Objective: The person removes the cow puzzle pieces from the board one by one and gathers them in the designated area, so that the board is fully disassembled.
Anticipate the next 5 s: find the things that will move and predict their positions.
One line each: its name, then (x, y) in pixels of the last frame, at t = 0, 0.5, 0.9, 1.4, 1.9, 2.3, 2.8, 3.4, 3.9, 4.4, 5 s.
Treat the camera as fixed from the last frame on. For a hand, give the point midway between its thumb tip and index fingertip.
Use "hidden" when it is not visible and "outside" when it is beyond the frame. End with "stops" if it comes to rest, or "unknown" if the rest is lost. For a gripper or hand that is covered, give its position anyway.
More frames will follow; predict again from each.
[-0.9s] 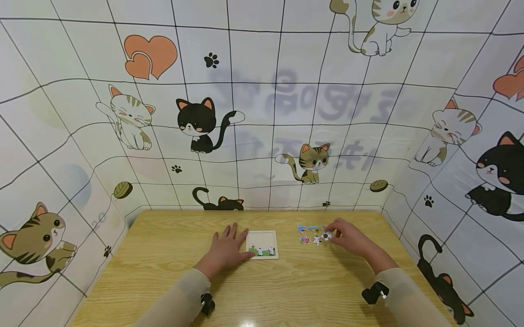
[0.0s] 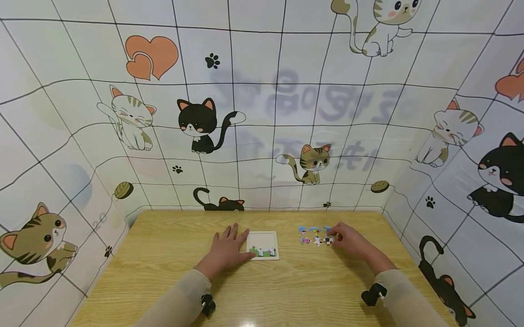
right hand: (332, 241) (331, 241) (331, 241) (331, 241) (333, 240) (329, 240) (313, 240) (288, 242) (269, 248) (262, 251) (257, 253)

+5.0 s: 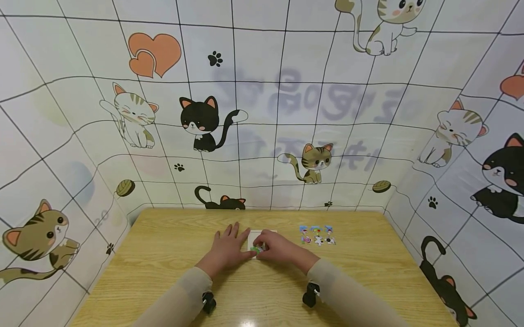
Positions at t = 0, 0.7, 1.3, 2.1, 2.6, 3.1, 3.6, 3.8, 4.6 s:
green grass corner puzzle piece: (255, 250) (256, 251) (255, 250) (255, 249) (255, 249) (255, 249) (256, 250) (259, 250) (278, 248)
right hand: (258, 251) (258, 251) (258, 252) (258, 252) (258, 251) (258, 251) (259, 250) (262, 250) (282, 249)

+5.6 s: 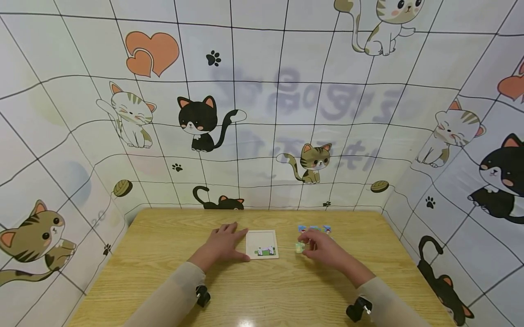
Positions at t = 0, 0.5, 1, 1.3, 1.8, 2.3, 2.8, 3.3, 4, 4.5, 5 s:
right hand: (304, 247) (307, 247) (309, 248) (308, 249) (309, 253) (309, 253) (310, 252) (296, 248) (266, 252) (261, 254) (262, 255)

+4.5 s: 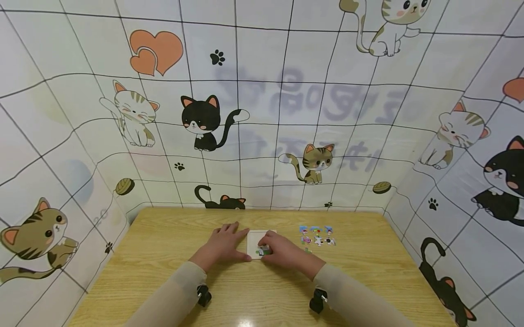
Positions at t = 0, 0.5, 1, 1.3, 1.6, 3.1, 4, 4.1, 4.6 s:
green and white edge puzzle piece with cow legs: (263, 252) (263, 252) (263, 251) (263, 251) (263, 250) (277, 244) (298, 240) (301, 241) (312, 244)
right hand: (263, 254) (264, 255) (264, 254) (265, 253) (266, 254) (277, 246) (299, 243) (302, 244) (313, 246)

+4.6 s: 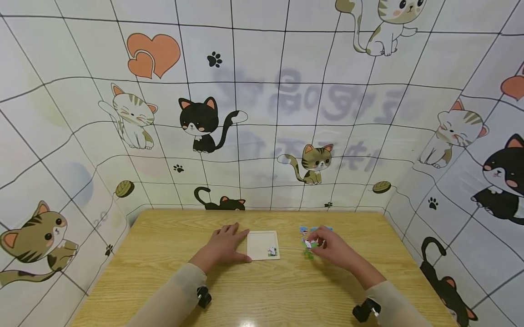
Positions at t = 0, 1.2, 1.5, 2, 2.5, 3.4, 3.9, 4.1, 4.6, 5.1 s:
green and white edge puzzle piece with cow legs: (311, 244) (321, 252) stops
right hand: (312, 246) (322, 254) (322, 257) (323, 256) (323, 255) (292, 247) (275, 250) (272, 252) stops

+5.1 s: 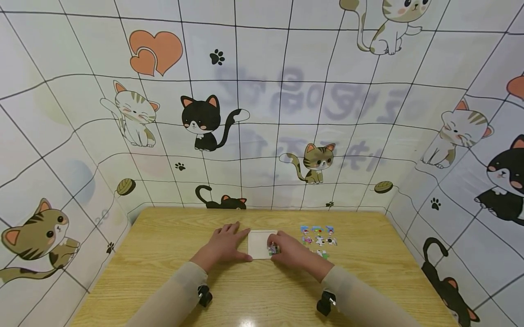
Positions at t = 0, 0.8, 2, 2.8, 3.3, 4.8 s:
corner puzzle piece with white cow hind leg: (273, 249) (274, 249) (282, 243) (294, 244) (304, 241) (331, 245)
right hand: (273, 254) (274, 254) (280, 244) (295, 245) (305, 241) (330, 246)

